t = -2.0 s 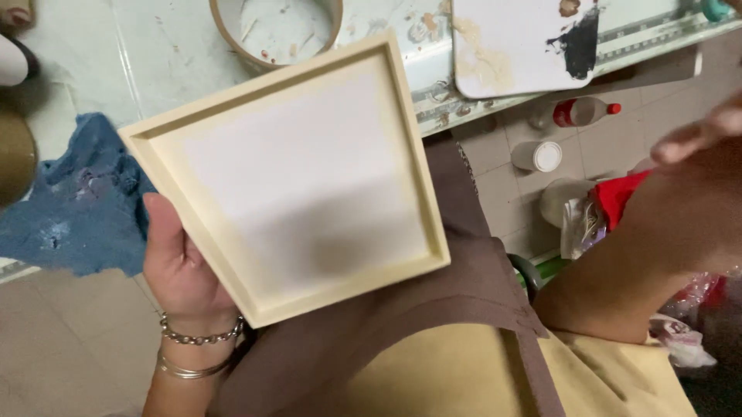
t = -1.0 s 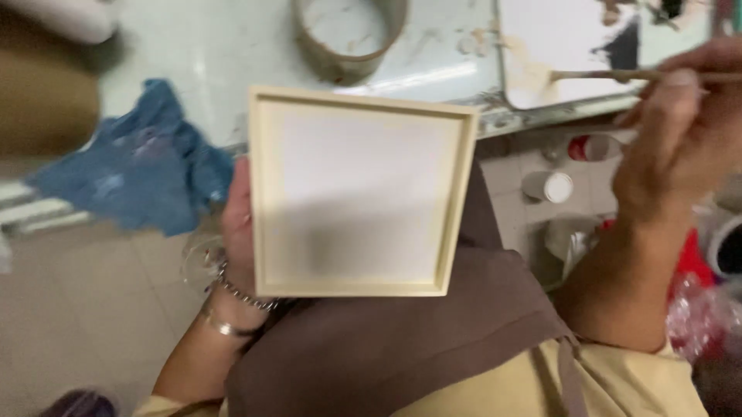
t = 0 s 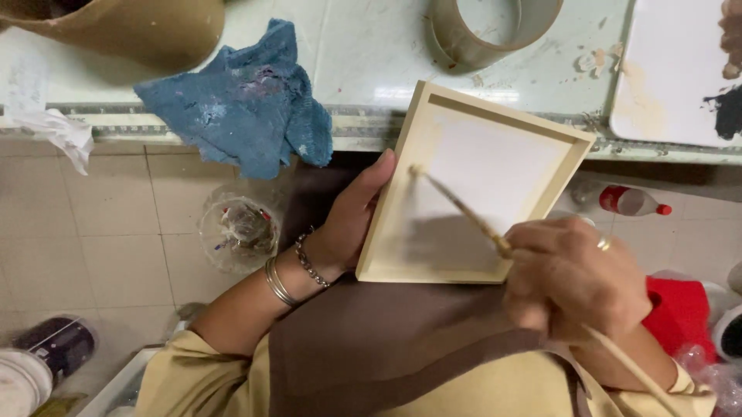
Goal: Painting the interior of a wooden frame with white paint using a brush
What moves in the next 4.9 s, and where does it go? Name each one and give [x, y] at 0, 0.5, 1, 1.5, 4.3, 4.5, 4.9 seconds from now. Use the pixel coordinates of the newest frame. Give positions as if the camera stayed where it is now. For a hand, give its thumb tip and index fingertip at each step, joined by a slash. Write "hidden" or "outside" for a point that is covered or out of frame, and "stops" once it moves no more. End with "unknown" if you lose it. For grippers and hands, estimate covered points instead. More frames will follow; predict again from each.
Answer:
square cream wooden frame: [466, 188] [470, 188] [472, 187] [472, 188] [523, 178] [529, 157] [457, 154]
long wooden paintbrush: [539, 278] [540, 287] [563, 247] [577, 242] [709, 156] [721, 173] outside
left hand: [389, 156]/[439, 185] [391, 159]/[444, 182] [392, 158]/[447, 182] [398, 157]/[447, 182] [420, 226]/[429, 165] [399, 262]/[431, 191] [381, 247]/[388, 186]
right hand: [520, 288]/[522, 281] [522, 325]/[509, 280] [549, 237]/[542, 239] [560, 226]/[568, 223] [693, 164]/[713, 162] [714, 183]/[718, 178] outside

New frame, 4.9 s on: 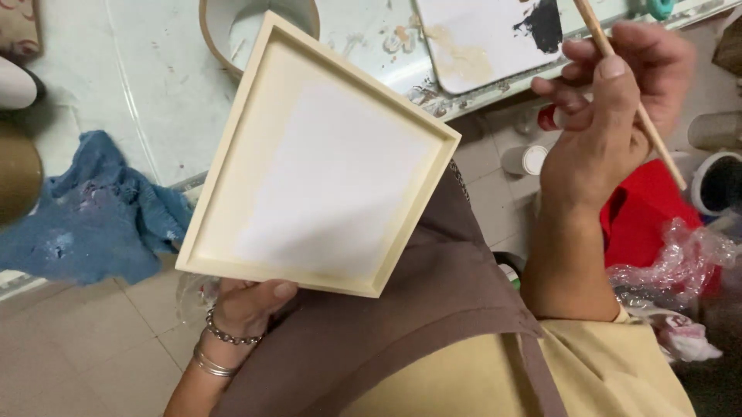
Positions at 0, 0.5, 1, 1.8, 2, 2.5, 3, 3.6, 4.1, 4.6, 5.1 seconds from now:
square cream wooden frame: [325, 168] [329, 180] [328, 180] [326, 156] [327, 151] [322, 156] [320, 160] [324, 153] [322, 153] [333, 156] [336, 155]
long wooden paintbrush: [614, 70] [598, 32] [595, 20] [451, 206] [412, 256] [370, 289] [364, 315] [397, 254] [414, 257] [426, 231] [437, 228]
left hand: [289, 285]/[276, 225] [308, 294]/[312, 251] [306, 293]/[312, 252] [309, 277]/[300, 218] [310, 270]/[312, 229] [307, 271]/[316, 230] [304, 273]/[310, 232] [309, 274]/[322, 235] [305, 278]/[317, 237] [310, 282]/[321, 244] [310, 280]/[319, 244]
right hand: [621, 55]/[626, 37] [581, 29]/[579, 28] [566, 16]/[559, 14] unknown

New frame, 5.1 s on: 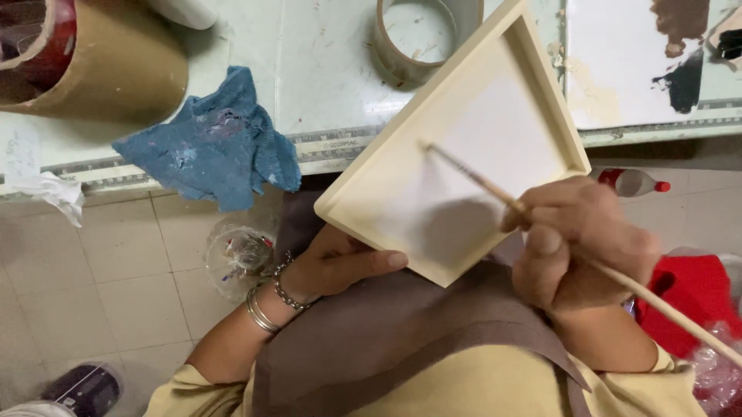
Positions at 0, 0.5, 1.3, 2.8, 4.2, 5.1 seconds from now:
square cream wooden frame: [459, 153] [459, 154] [435, 154] [442, 158] stops
long wooden paintbrush: [574, 246] [593, 234] outside [536, 269] [537, 265] [554, 261]
left hand: [397, 260]/[412, 231] [396, 260]/[411, 227] [385, 254]/[392, 208] [383, 256]/[401, 223] [392, 256]/[406, 227] [393, 263]/[404, 230]
right hand: [543, 230]/[521, 241] [567, 218]/[544, 232] outside/[741, 109] [525, 232]/[518, 245] [527, 234]/[517, 259] [543, 220]/[532, 243]

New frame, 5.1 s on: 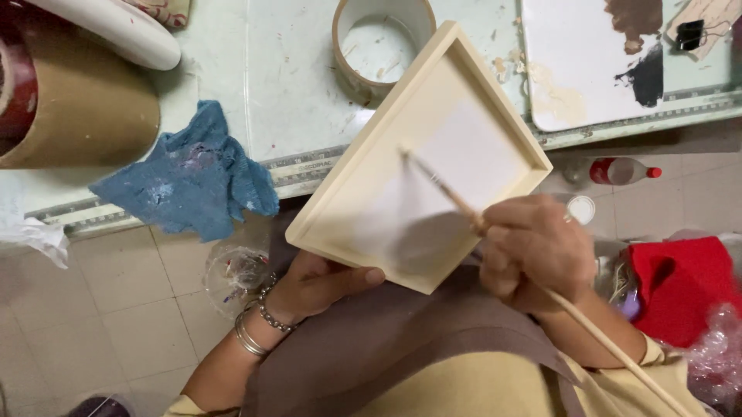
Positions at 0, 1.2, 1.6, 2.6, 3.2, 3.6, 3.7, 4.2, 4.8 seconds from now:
square cream wooden frame: [420, 168] [418, 167] [418, 166] [425, 164] [415, 171] [408, 191] [399, 195] [378, 190] [379, 158]
long wooden paintbrush: [522, 266] [582, 163] [499, 271] [484, 312] [475, 235] [527, 165] [517, 172] [479, 197] [472, 208]
left hand: [374, 277]/[383, 243] [373, 277]/[383, 234] [371, 276]/[384, 246] [377, 273]/[389, 249] [378, 277]/[392, 223] [375, 277]/[393, 227] [372, 279]/[387, 222] [343, 285]/[356, 225] [345, 275]/[355, 229]
right hand: [507, 227]/[501, 250] [589, 156]/[588, 156] [486, 248]/[481, 258] [451, 286]/[470, 306] [483, 250]/[474, 240] [552, 169]/[518, 193] unknown

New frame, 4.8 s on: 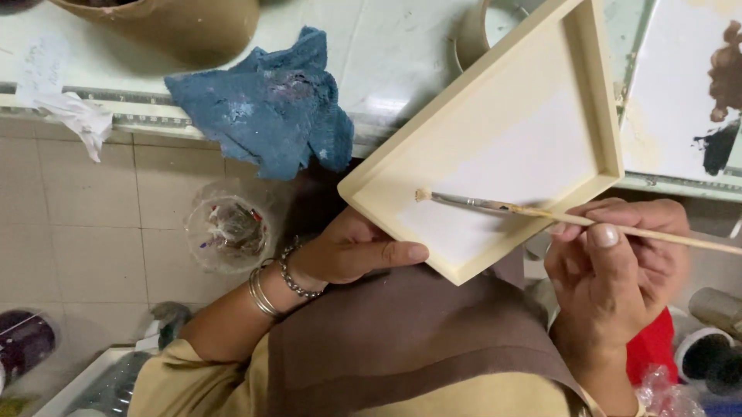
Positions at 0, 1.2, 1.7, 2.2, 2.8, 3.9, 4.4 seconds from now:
long wooden paintbrush: [580, 221] [562, 201] [611, 230] [588, 268] [604, 270] [537, 308] [545, 329]
left hand: [418, 253]/[440, 210] [419, 255]/[441, 216] [419, 249]/[438, 215] [423, 253]/[446, 225] [424, 255]/[445, 218] [427, 253]/[451, 224] [430, 253]/[456, 210]
right hand: [606, 225]/[608, 226] [594, 195]/[592, 220] [671, 250]/[647, 232] [595, 272]/[574, 255] [597, 281]/[583, 273] [529, 313]/[519, 304] [525, 319]/[517, 318]

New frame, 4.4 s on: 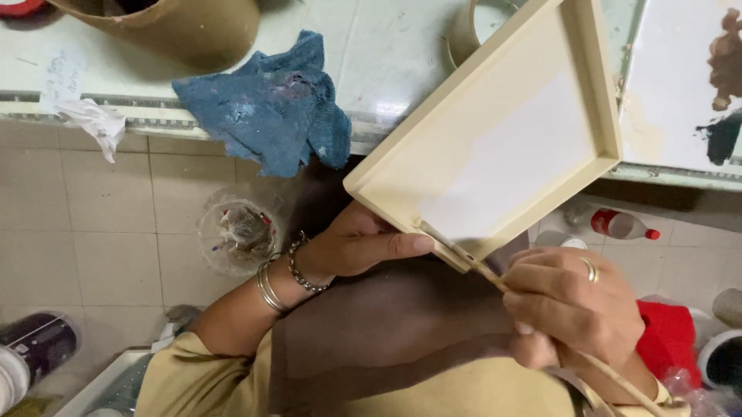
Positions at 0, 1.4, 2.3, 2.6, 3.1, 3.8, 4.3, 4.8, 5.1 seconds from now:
square cream wooden frame: [494, 134] [491, 140] [469, 147] [456, 150] [464, 148] [477, 155] stops
long wooden paintbrush: [539, 316] [550, 299] outside outside outside [670, 270] [691, 252] [697, 251] [665, 282]
left hand: [426, 245]/[450, 203] [420, 250]/[437, 214] [405, 252]/[412, 213] [394, 244]/[402, 199] [401, 242]/[413, 202] [410, 250]/[422, 213] [415, 253]/[428, 216] stops
right hand: [518, 307]/[511, 307] [545, 276]/[537, 279] outside/[711, 260] outside outside [644, 237]/[652, 232] [667, 221]/[680, 223] [666, 219]/[687, 217] [637, 236]/[661, 251]

